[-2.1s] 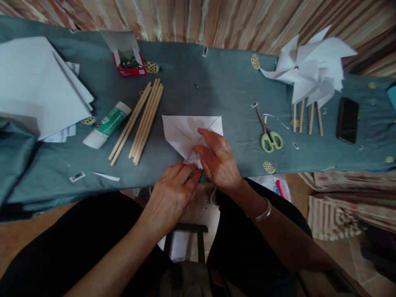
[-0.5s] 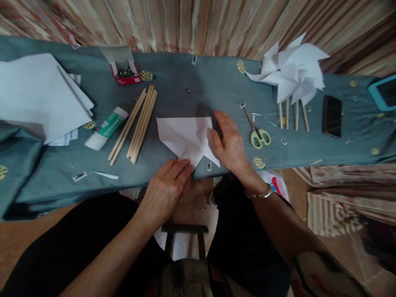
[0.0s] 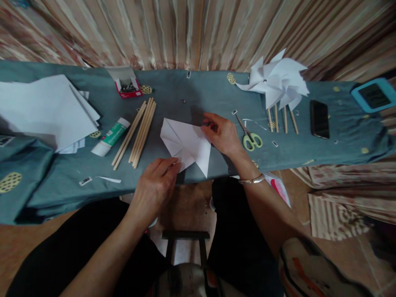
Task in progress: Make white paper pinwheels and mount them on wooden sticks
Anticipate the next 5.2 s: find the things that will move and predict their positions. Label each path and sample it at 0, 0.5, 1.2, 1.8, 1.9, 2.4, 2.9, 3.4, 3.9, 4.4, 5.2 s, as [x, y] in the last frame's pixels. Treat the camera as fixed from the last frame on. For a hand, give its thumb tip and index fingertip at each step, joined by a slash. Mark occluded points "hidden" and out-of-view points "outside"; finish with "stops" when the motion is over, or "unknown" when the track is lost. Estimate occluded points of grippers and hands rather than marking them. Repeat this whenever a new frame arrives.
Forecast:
white folded paper pinwheel: [186, 145] [192, 151] stops
left hand: [175, 173]/[182, 166] [180, 167]/[182, 157] [193, 176]/[196, 171] [189, 180]/[194, 175] [190, 180]/[194, 176] [193, 181]/[199, 170] [193, 182]/[198, 173] [193, 182]/[199, 174] [195, 182]/[199, 175] [194, 183]/[200, 176] [197, 184]/[201, 178]
right hand: [204, 128]/[201, 116] [211, 151]/[210, 144] [223, 163]/[211, 159] [214, 165]/[211, 163] [210, 163]/[208, 162] [200, 157]/[200, 158] [200, 157]/[199, 158] [200, 157]/[199, 155] [200, 157]/[198, 157] [200, 157]/[195, 155] [200, 162]/[190, 156]

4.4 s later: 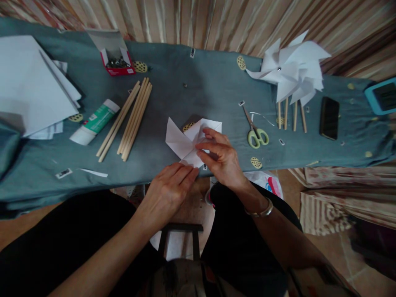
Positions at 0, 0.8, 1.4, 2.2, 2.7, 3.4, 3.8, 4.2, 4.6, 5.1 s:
left hand: [192, 180]/[198, 173] [196, 182]/[200, 176] [211, 204]/[218, 199] [210, 204]/[215, 204] [207, 211]/[213, 209] [189, 171]/[196, 147] [161, 151]/[166, 125] [192, 178]/[202, 166] [189, 176]/[195, 171] [182, 173]/[189, 168]
right hand: [199, 152]/[194, 149] [200, 158]/[188, 150] [203, 153]/[191, 149] [204, 150]/[193, 148] [201, 154]/[187, 146] [215, 128]/[209, 109] [221, 137]/[218, 122] [225, 144]/[220, 131] [228, 146]/[220, 135] [224, 153]/[212, 146]

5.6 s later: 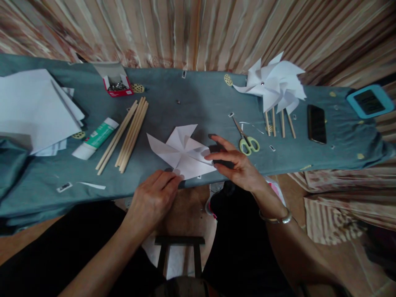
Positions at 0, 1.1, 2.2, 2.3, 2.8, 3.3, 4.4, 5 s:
left hand: [176, 185]/[182, 179] [181, 190]/[189, 176] [185, 190]/[191, 178] [186, 190]/[192, 178] [186, 191]/[192, 179] [187, 190]/[192, 179] [154, 173]/[155, 165] [163, 166]/[162, 158]
right hand: [216, 165]/[205, 160] [191, 159]/[188, 159] [188, 156]/[183, 157] [188, 157]/[183, 157] [189, 158]/[183, 158] [188, 158]/[183, 160] [178, 186]/[181, 158] [191, 160]/[181, 159]

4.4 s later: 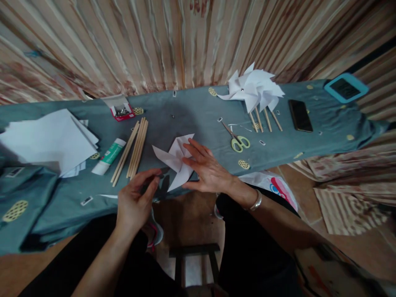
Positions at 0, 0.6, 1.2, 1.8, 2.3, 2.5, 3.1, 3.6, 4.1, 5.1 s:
left hand: [159, 178]/[160, 172] [166, 170]/[165, 165] [174, 163]/[176, 158] [175, 165]/[179, 161] [164, 181]/[154, 164] [179, 185]/[181, 168] [182, 184]/[188, 170] [180, 181]/[188, 169] [179, 178]/[187, 170] [181, 177]/[187, 172]
right hand: [182, 188]/[181, 163] [190, 164]/[182, 165] [192, 163]/[183, 163] [188, 166]/[182, 166] [187, 177]/[179, 170] [186, 183]/[178, 170] [186, 185]/[179, 169] [190, 182]/[180, 168] [193, 180]/[182, 168] [194, 180]/[180, 167]

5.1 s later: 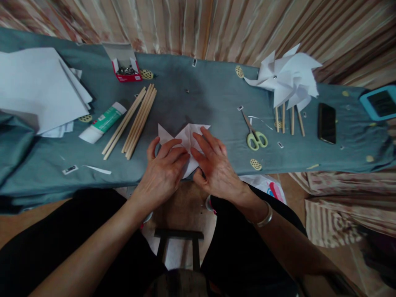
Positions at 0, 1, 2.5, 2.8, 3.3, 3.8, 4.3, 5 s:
white folded paper pinwheel: [189, 150] [188, 149] [190, 153] [188, 145] [181, 134] [184, 127] [176, 129] [172, 129]
left hand: [184, 164]/[192, 159] [184, 163]/[193, 160] [187, 151]/[185, 147] [196, 155]/[186, 143] [191, 141]/[179, 128] [190, 162]/[181, 125] [184, 136]/[174, 124] [177, 131]/[170, 124]
right hand: [198, 169]/[185, 152] [196, 167]/[186, 150] [196, 159]/[189, 158] [187, 172]/[187, 149] [174, 173]/[183, 137] [176, 170]/[185, 131] [169, 173]/[177, 132] [166, 174]/[174, 133]

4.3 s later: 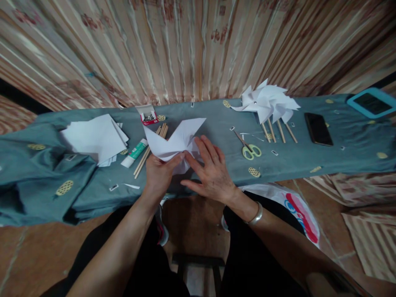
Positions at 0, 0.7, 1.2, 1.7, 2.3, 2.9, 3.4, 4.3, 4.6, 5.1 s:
white folded paper pinwheel: [183, 150] [180, 150] [181, 151] [180, 151] [169, 152] [89, 141] [90, 141] [93, 139] [95, 138] [98, 138]
left hand: [188, 154]/[181, 148] [183, 151]/[179, 148] [182, 151]/[180, 147] [181, 150]/[177, 145] [169, 153]/[166, 151] [90, 142]/[83, 142] [89, 143]/[81, 140] [93, 141]/[88, 137] [93, 141]/[89, 138] [99, 140]/[93, 137]
right hand: [181, 183]/[184, 153] [179, 183]/[182, 153] [179, 183]/[182, 155] [177, 184]/[181, 156] [202, 145]/[199, 140] [151, 118]/[148, 120] [150, 119]/[150, 119] [148, 116]/[147, 116] [145, 116]/[141, 115] [156, 116]/[155, 122]

